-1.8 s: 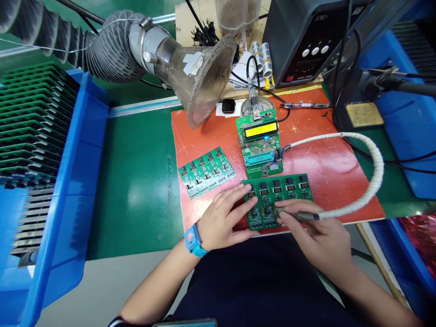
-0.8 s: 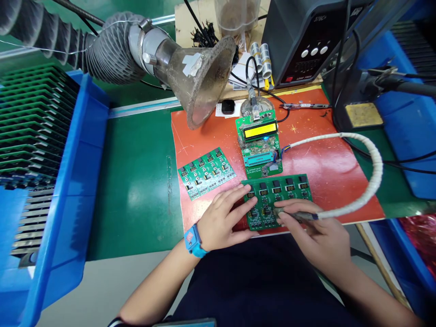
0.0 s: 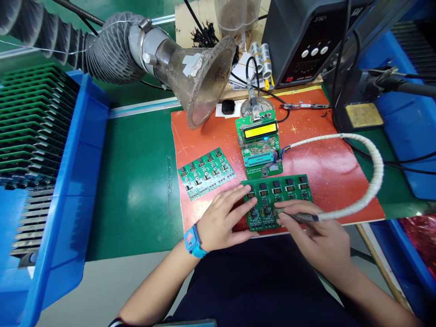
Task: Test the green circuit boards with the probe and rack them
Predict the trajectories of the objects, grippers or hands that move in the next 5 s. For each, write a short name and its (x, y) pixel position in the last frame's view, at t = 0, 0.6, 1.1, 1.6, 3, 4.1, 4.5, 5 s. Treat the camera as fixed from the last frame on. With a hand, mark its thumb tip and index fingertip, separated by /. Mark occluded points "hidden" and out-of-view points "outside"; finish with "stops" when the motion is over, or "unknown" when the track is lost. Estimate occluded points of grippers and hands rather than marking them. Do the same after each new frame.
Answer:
test probe with white wrapped cable: (307, 217) (307, 217) (307, 217) (296, 218) (287, 221) stops
left hand: (259, 237)/(258, 200) (258, 237)/(259, 199) (259, 237)/(258, 201) (258, 238)/(258, 200) (253, 223)/(249, 212) (265, 244)/(257, 192) (265, 240)/(258, 192) (268, 240)/(258, 188)
right hand: (282, 216)/(284, 214) (282, 216)/(284, 214) (283, 215)/(284, 213) (276, 218)/(275, 215) (268, 217)/(268, 216) stops

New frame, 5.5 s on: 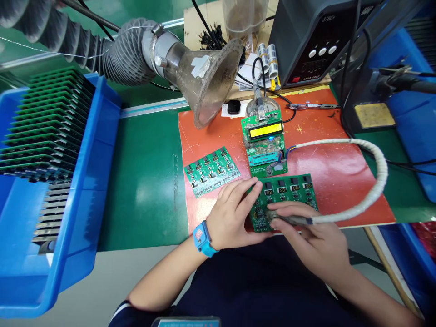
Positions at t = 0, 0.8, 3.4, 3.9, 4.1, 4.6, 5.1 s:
test probe with white wrapped cable: (300, 220) (356, 203) hidden hidden hidden (350, 207) (345, 209)
left hand: (275, 234)/(268, 183) (211, 201)/(195, 166) (265, 237)/(266, 203) (265, 237)/(264, 203) (267, 235)/(264, 204) (273, 225)/(281, 203) (274, 224)/(279, 205)
right hand: (277, 219)/(279, 215) (331, 202)/(330, 197) unknown

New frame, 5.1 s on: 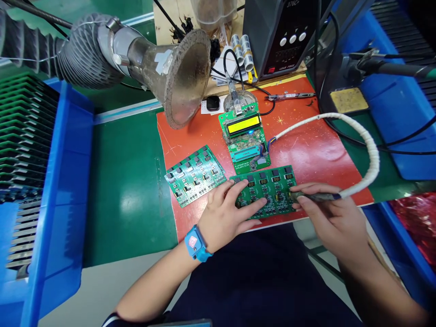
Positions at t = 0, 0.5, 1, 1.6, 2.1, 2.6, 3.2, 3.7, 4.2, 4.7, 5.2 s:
test probe with white wrapped cable: (323, 197) (314, 197) (315, 196) (315, 196) (314, 195) (313, 195) (313, 195) (313, 196) (304, 202) stops
left hand: (259, 218)/(263, 200) (257, 217)/(269, 197) (259, 217)/(267, 198) (259, 218)/(262, 195) (272, 227)/(270, 186) (273, 218)/(279, 192) (273, 228)/(276, 191) (254, 226)/(250, 193) stops
right hand: (301, 197)/(302, 194) (293, 199)/(293, 193) (292, 199)/(293, 194) (293, 199)/(294, 194) (292, 198)/(293, 194) (292, 198)/(294, 194) (293, 198)/(294, 194) (293, 198)/(293, 194) (286, 203)/(287, 199) (281, 201)/(281, 199) (280, 201)/(283, 202)

